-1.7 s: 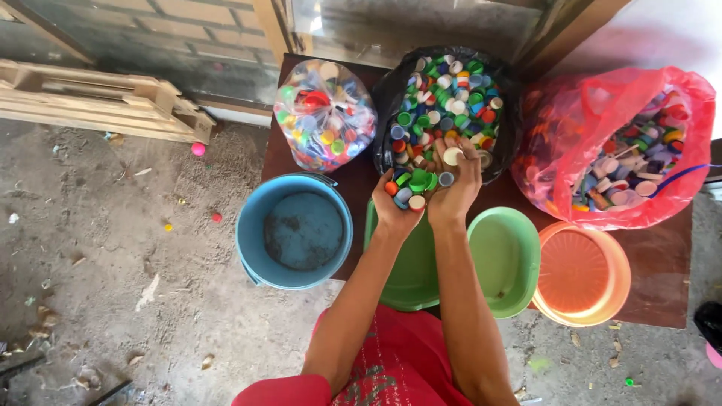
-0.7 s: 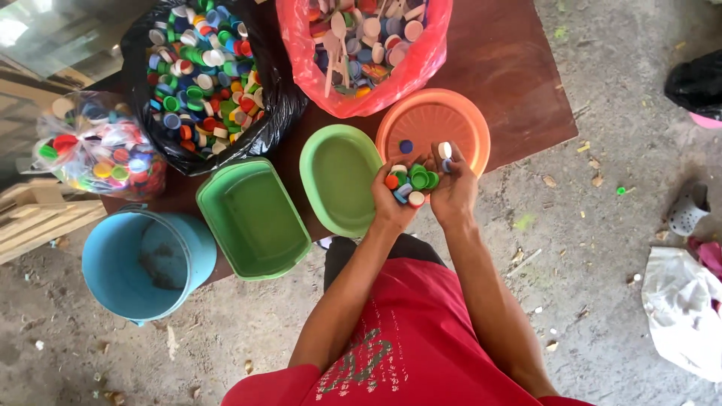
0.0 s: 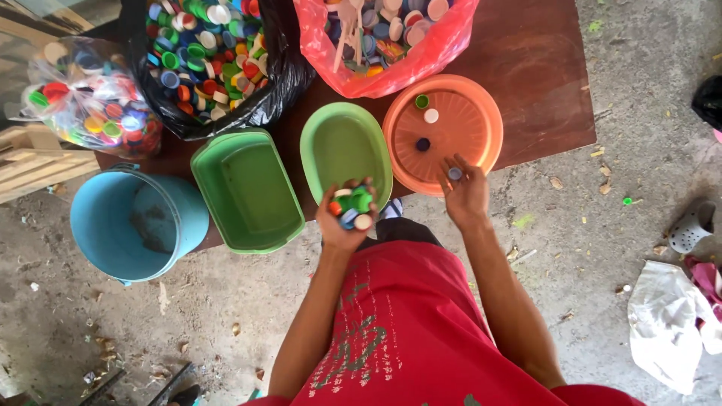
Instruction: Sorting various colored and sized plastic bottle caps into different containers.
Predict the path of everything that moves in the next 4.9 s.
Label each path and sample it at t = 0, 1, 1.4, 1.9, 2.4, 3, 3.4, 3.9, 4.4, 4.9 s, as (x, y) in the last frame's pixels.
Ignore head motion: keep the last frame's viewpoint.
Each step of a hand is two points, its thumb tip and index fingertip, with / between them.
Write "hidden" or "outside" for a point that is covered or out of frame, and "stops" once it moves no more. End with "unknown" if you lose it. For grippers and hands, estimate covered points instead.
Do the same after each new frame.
handful of mixed bottle caps: (352, 208) (302, 293) (305, 292) (310, 262) (258, 297) (257, 289) (260, 303) (236, 299) (230, 255) (244, 246)
navy bottle cap: (422, 144) (422, 144) (422, 144) (431, 153) (165, 233) (176, 229) stops
green bottle cap: (422, 101) (422, 101) (422, 101) (422, 101) (422, 101) (422, 101) (422, 106) (379, 128) (333, 152) (333, 152)
grey-blue bottle cap: (455, 174) (242, 224) hidden hidden hidden hidden hidden hidden hidden hidden
cream bottle cap: (362, 222) (329, 287) (329, 290) (334, 265) (294, 287) (291, 286) (297, 296) (283, 288) (283, 248) (294, 243)
pale lavender bottle cap: (349, 215) (309, 298) (311, 297) (315, 270) (266, 302) (265, 295) (267, 309) (244, 304) (233, 263) (245, 253)
left hand: (333, 186)/(353, 185) (280, 289)/(289, 281) (283, 293)/(294, 277) (287, 253)/(299, 245) (237, 293)/(246, 284) (235, 280)/(247, 272) (234, 300)/(244, 288) (217, 294)/(222, 287) (207, 244)/(218, 236) (224, 229)/(236, 225)
right hand: (468, 165)/(455, 154) (258, 220)/(245, 203) (322, 205)/(315, 200) (428, 162)/(425, 152) (187, 244)/(181, 201) (428, 123)/(433, 113) (400, 111)/(410, 103) (327, 162)/(335, 152) (245, 256)/(231, 238) (229, 259)/(230, 236)

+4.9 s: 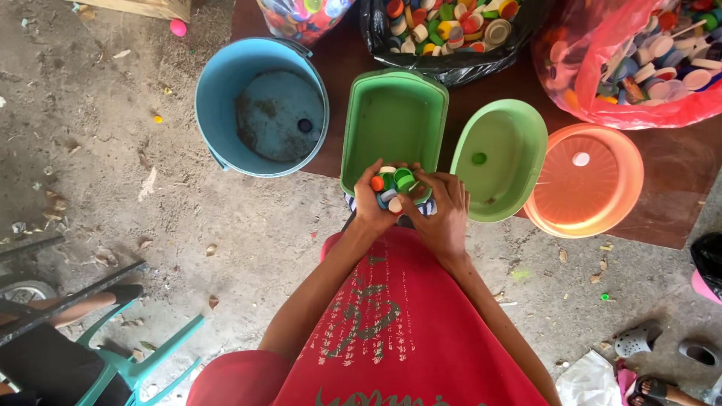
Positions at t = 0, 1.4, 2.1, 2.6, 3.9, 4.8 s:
handful of mixed bottle caps: (393, 188) (484, 182) (448, 182) (388, 167) (365, 166) (343, 169)
cream bottle cap: (396, 205) (475, 207) (590, 211) stops
green bottle cap: (404, 178) hidden (488, 161) stops
red bottle cap: hidden hidden (434, 202) (432, 184) (416, 148) (416, 148)
pale lavender bottle cap: (388, 195) (460, 198) (432, 196) (391, 183) (306, 119) (306, 119)
light blue bottle cap: hidden hidden hidden (377, 185) (372, 186) (291, 117)
left hand: (377, 162)/(400, 165) (477, 159)/(505, 159) (433, 159)/(459, 158) (370, 148)/(392, 142) (352, 145)/(374, 143) (328, 154)/(345, 148)
right hand: (403, 197)/(420, 176) (506, 224)/(514, 212) (475, 218)/(491, 200) (434, 197)/(445, 183) (363, 203)/(366, 189) (330, 177)/(327, 159)

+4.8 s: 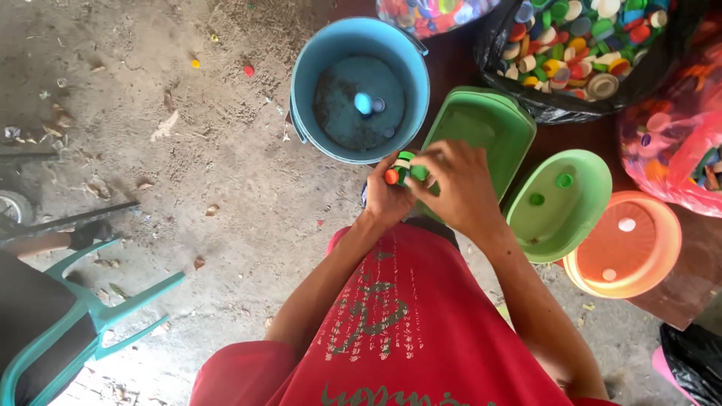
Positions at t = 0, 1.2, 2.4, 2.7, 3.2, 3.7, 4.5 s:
handful of mixed bottle caps: (404, 170) (402, 175) (467, 193) (475, 195) (469, 196) (493, 205) (502, 204)
light blue bottle cap: (363, 103) (337, 95) stops
blue bottle cap: hidden (394, 97) (340, 73) stops
green bottle cap: hidden hidden (484, 215) (536, 226) (547, 179) stops
green bottle cap: hidden hidden (445, 198) (449, 199) (438, 199) (470, 211) (537, 188)
green bottle cap: hidden hidden (466, 196) (469, 198) (458, 198) (481, 208) (500, 214)
green bottle cap: hidden hidden (472, 181) (478, 184) (473, 184) (501, 196) (510, 195)
off-white bottle cap: hidden hidden (465, 187) (473, 190) (467, 190) (493, 202) (501, 201)
left hand: (393, 151)/(414, 152) (391, 152)/(415, 153) (461, 173)/(481, 181) (469, 176)/(489, 185) (460, 176)/(482, 182) (489, 187)/(510, 198) (500, 186)/(521, 197)
right hand: (410, 178)/(414, 159) (402, 156)/(425, 115) (483, 222)/(506, 208) (540, 232)/(565, 221) (574, 264)/(583, 256) (491, 231)/(502, 223) (515, 225)/(540, 214)

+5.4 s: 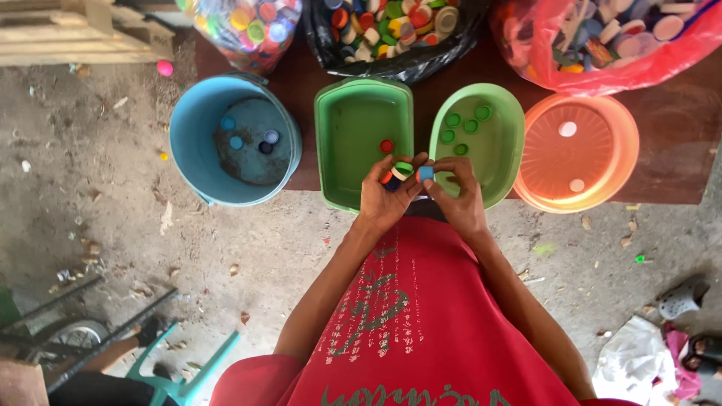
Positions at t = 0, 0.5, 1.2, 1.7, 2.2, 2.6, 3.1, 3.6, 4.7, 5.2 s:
handful of mixed bottle caps: (396, 174) (357, 193) (358, 203) (353, 197) (348, 190) (344, 185) (352, 190) hidden hidden hidden
blue spout cap: (425, 173) (446, 149) (409, 151) (409, 158) (418, 139) (378, 155) stops
small orange cap top: (417, 175) (421, 152) (390, 156) (391, 163) (361, 170) stops
green bottle cap: (404, 168) (367, 190) (368, 201) (365, 197) (362, 192) (360, 188) (368, 190) (391, 162) (497, 107) (497, 107)
off-white bottle cap: (398, 174) hidden hidden hidden hidden (343, 184) (349, 187) hidden (580, 148) (578, 160)
navy bottle cap: (391, 184) hidden hidden hidden hidden hidden hidden hidden (550, 153) (443, 154)
left hand: (387, 157)/(406, 159) (350, 174)/(355, 185) (353, 175)/(364, 183) (380, 165)/(381, 185) (356, 156)/(363, 181) (329, 157)/(351, 169) (331, 158)/(361, 154) (370, 157)/(384, 148) (587, 128)/(581, 140) (459, 132)/(474, 133)
right hand: (425, 185)/(431, 168) (417, 163)/(432, 138) (389, 158)/(393, 155) (392, 168)/(398, 164) (393, 154)/(404, 142) (378, 160)/(378, 145) (376, 174)/(372, 164) (408, 164)/(400, 161) (495, 206)/(485, 200) (486, 204)/(475, 202)

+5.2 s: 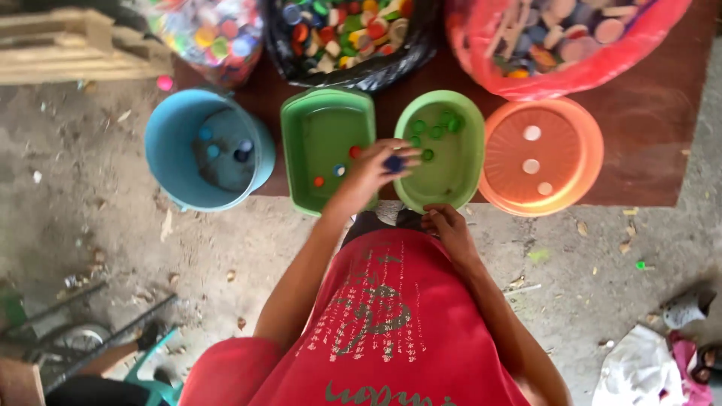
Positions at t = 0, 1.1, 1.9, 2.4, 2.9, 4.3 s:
blue spout cap: (340, 170) hidden (184, 152) (203, 182) stops
navy bottle cap: (394, 164) (216, 147) stops
blue plastic bucket: (209, 150) (209, 150) (209, 150) (208, 154) (185, 144) (185, 144)
light green oval tub: (439, 151) (439, 151) (439, 151) (440, 158) (423, 162) (423, 162)
left hand: (388, 143)/(407, 144) (156, 232)/(173, 216) (203, 213)/(217, 211) (221, 207)/(202, 203) (208, 236)/(216, 236) (262, 232)/(266, 228)
right hand: (434, 213)/(426, 210) (319, 178)/(311, 162) (369, 167)/(369, 160) (387, 190)/(387, 179) (335, 47)/(337, 22) outside

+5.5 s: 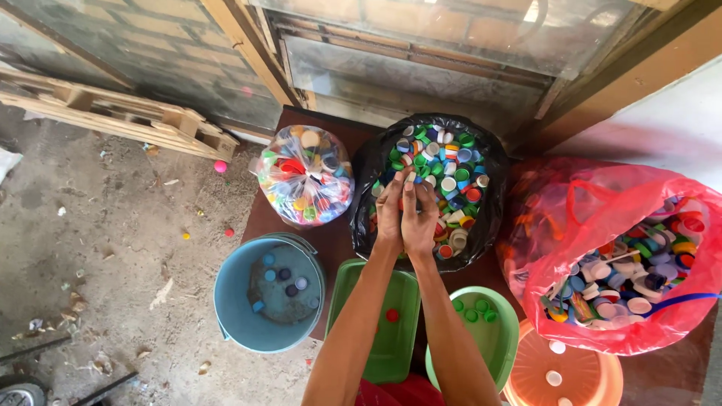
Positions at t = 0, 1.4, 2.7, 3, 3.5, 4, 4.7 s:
handful of assorted bottle caps: (408, 186) (409, 194) (409, 204) (410, 205) (403, 201) (388, 204) (302, 335)
small bunch of blue caps: hidden hidden hidden hidden (427, 225) (434, 225) (381, 279)
left hand: (399, 178)/(412, 172) (398, 189)/(403, 187) (397, 191)/(405, 178) (397, 187)/(409, 177) (381, 187)/(398, 181) (366, 189)/(379, 183) (284, 320)/(292, 317)
right hand: (407, 188)/(406, 189) (406, 196)/(410, 205) (435, 196)/(421, 178) (443, 197)/(423, 180) (445, 201)/(434, 187) (449, 212)/(435, 200) (385, 273)/(374, 250)

